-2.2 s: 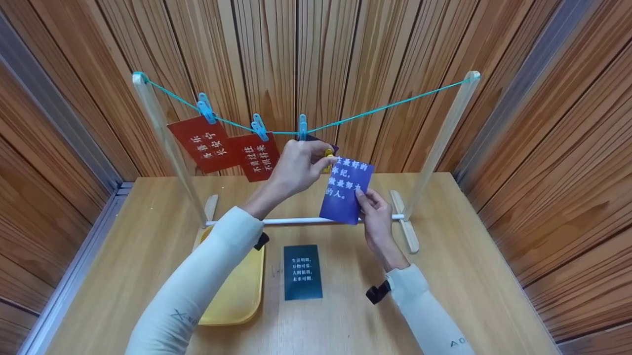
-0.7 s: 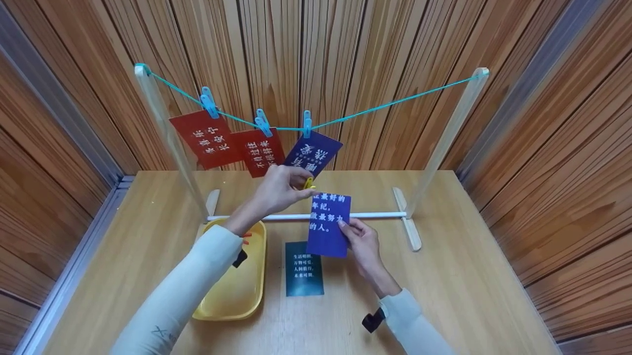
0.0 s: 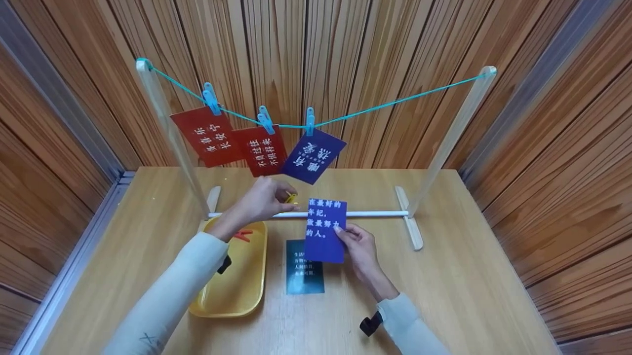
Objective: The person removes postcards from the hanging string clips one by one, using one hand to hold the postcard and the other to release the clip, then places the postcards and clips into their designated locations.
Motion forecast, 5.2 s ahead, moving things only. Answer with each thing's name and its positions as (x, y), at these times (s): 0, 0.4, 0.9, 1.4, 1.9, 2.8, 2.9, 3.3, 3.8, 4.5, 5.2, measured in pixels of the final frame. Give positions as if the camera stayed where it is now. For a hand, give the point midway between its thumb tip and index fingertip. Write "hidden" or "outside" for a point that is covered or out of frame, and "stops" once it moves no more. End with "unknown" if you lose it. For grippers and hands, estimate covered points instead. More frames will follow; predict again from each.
purple postcard with four lines of white text: (325, 231) (322, 240) (313, 250) (308, 265) (307, 266) stops
yellow clothespin: (291, 199) (279, 210) (261, 222) (258, 238) (255, 244) hidden hidden hidden hidden hidden hidden
left hand: (303, 203) (292, 215) (272, 228) (266, 243) (263, 250) (260, 247) unknown
right hand: (341, 227) (338, 236) (328, 246) (321, 260) (320, 261) (323, 266) (322, 265) (322, 265) (323, 264) (323, 263) (326, 256)

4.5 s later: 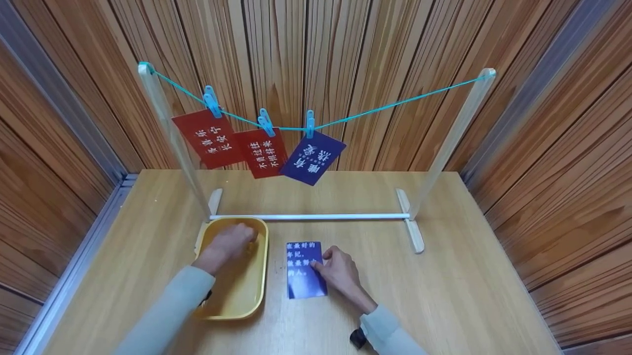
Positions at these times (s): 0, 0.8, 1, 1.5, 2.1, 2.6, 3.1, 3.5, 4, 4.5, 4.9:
left hand: (256, 246) (262, 240) (263, 235) (272, 219) (283, 193) (289, 175) (300, 153) (309, 141) (318, 130) (321, 120) (323, 115)
right hand: (323, 262) (326, 255) (325, 254) (323, 249) (322, 243) (321, 232) (317, 225) (316, 214) (323, 192) (322, 178) (324, 171)

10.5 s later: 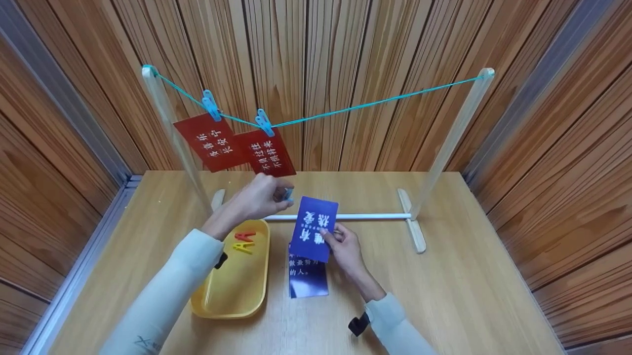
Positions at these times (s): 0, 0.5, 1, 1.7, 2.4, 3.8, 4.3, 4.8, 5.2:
purple postcard with four large white characters: (314, 229) (310, 241) (307, 253) (308, 267) stops
blue clothespin: (286, 195) (277, 213) (263, 225) (254, 249) hidden hidden hidden hidden (242, 260)
left hand: (300, 199) (288, 220) (275, 230) (263, 254) (259, 258) (256, 255) (258, 254) (256, 253) (262, 244)
right hand: (325, 229) (323, 242) (319, 252) (320, 265) (326, 266) (323, 265) (324, 265) (326, 258) (325, 245)

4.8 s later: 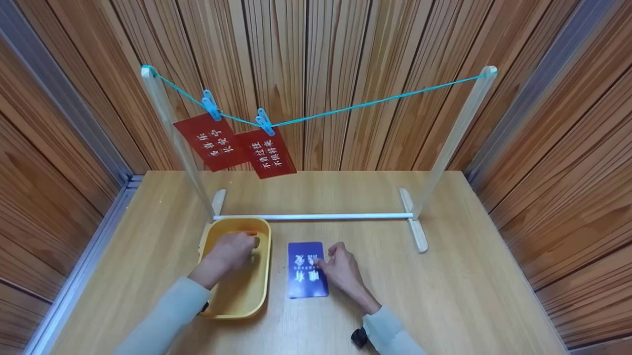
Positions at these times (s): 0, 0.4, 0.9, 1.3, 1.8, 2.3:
left hand: (257, 253) (263, 244) (267, 215) (275, 184) (276, 136) (274, 118)
right hand: (327, 257) (326, 244) (324, 234) (314, 223) (302, 209) (299, 191)

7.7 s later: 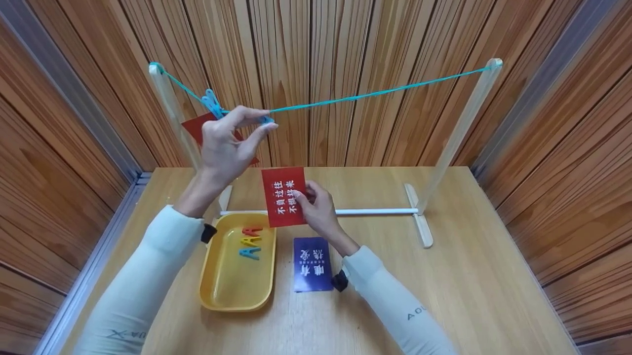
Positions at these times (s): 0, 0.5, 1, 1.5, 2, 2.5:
red postcard with two lines of four white characters: hidden (294, 201) (300, 208) (300, 220) (304, 230) (306, 243)
blue clothespin: hidden (265, 139) (265, 153) (264, 177) (262, 208) (258, 232)

